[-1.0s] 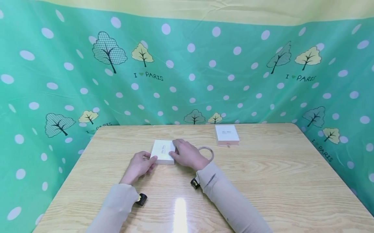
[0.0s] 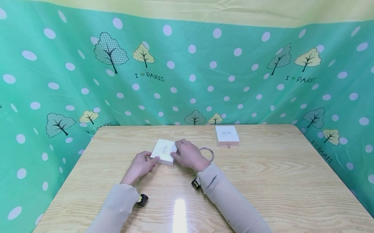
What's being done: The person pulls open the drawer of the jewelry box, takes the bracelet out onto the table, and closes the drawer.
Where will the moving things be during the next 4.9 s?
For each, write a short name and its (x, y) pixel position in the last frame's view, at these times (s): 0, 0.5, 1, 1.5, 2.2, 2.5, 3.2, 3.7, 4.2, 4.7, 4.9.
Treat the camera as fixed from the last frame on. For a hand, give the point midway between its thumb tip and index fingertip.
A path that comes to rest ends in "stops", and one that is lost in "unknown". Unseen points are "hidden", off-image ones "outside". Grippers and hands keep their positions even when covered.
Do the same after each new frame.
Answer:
right hand: (171, 152) (172, 152) (173, 152) (173, 154) (172, 154) (172, 154) (171, 153) (170, 155) (170, 158) stops

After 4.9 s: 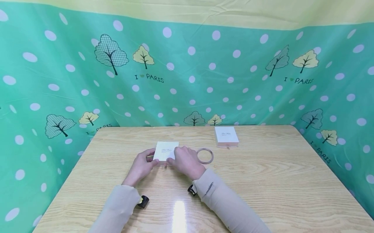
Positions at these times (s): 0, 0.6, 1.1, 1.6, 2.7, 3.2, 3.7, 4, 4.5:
left hand: (154, 155) (154, 155) (154, 155) (154, 155) (151, 152) (155, 147) (173, 148) (183, 148) (196, 148)
right hand: (170, 160) (170, 161) (170, 160) (170, 160) (170, 155) (177, 152) (191, 149) (200, 148) (215, 140)

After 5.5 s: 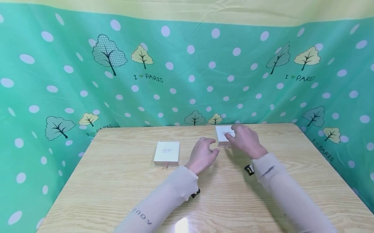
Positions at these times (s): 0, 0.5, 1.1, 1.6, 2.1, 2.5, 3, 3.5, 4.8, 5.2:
left hand: (216, 146) (220, 145) (219, 142) (221, 143) (221, 146) (221, 146) (222, 147) (223, 148) (225, 150) (226, 151)

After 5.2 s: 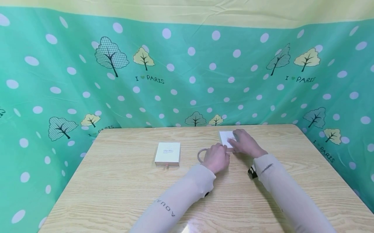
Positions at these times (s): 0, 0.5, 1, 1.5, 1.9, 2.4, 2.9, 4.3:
white square jewelry box: (231, 141) (232, 143) (233, 144) (234, 145) (234, 146) (235, 147) (235, 149) (237, 153)
left hand: (226, 152) (227, 154) (228, 157) (229, 158) (229, 158) (229, 161) (230, 163) (233, 167)

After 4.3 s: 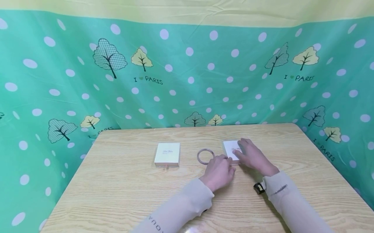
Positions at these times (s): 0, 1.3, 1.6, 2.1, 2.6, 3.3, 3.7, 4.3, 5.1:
left hand: (232, 166) (233, 169) (234, 170) (234, 171) (235, 173) (228, 155) (228, 152) (229, 154) (229, 156)

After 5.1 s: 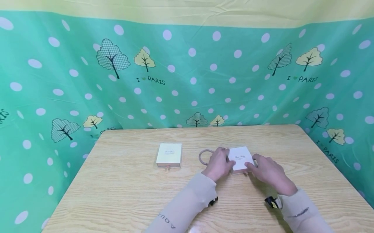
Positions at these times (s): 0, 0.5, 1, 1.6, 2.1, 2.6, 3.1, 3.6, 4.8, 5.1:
white square jewelry box: (241, 159) (241, 161) (240, 163) (240, 165) (239, 167) (239, 168) (239, 169) (239, 170) (236, 173) (235, 174)
left hand: (231, 157) (231, 159) (231, 161) (231, 167) (230, 168) (229, 170) (228, 170) (226, 172) (225, 175) (225, 176)
right hand: (249, 164) (249, 162) (248, 162) (246, 163) (245, 165) (247, 168) (247, 170) (246, 171) (245, 172) (244, 173)

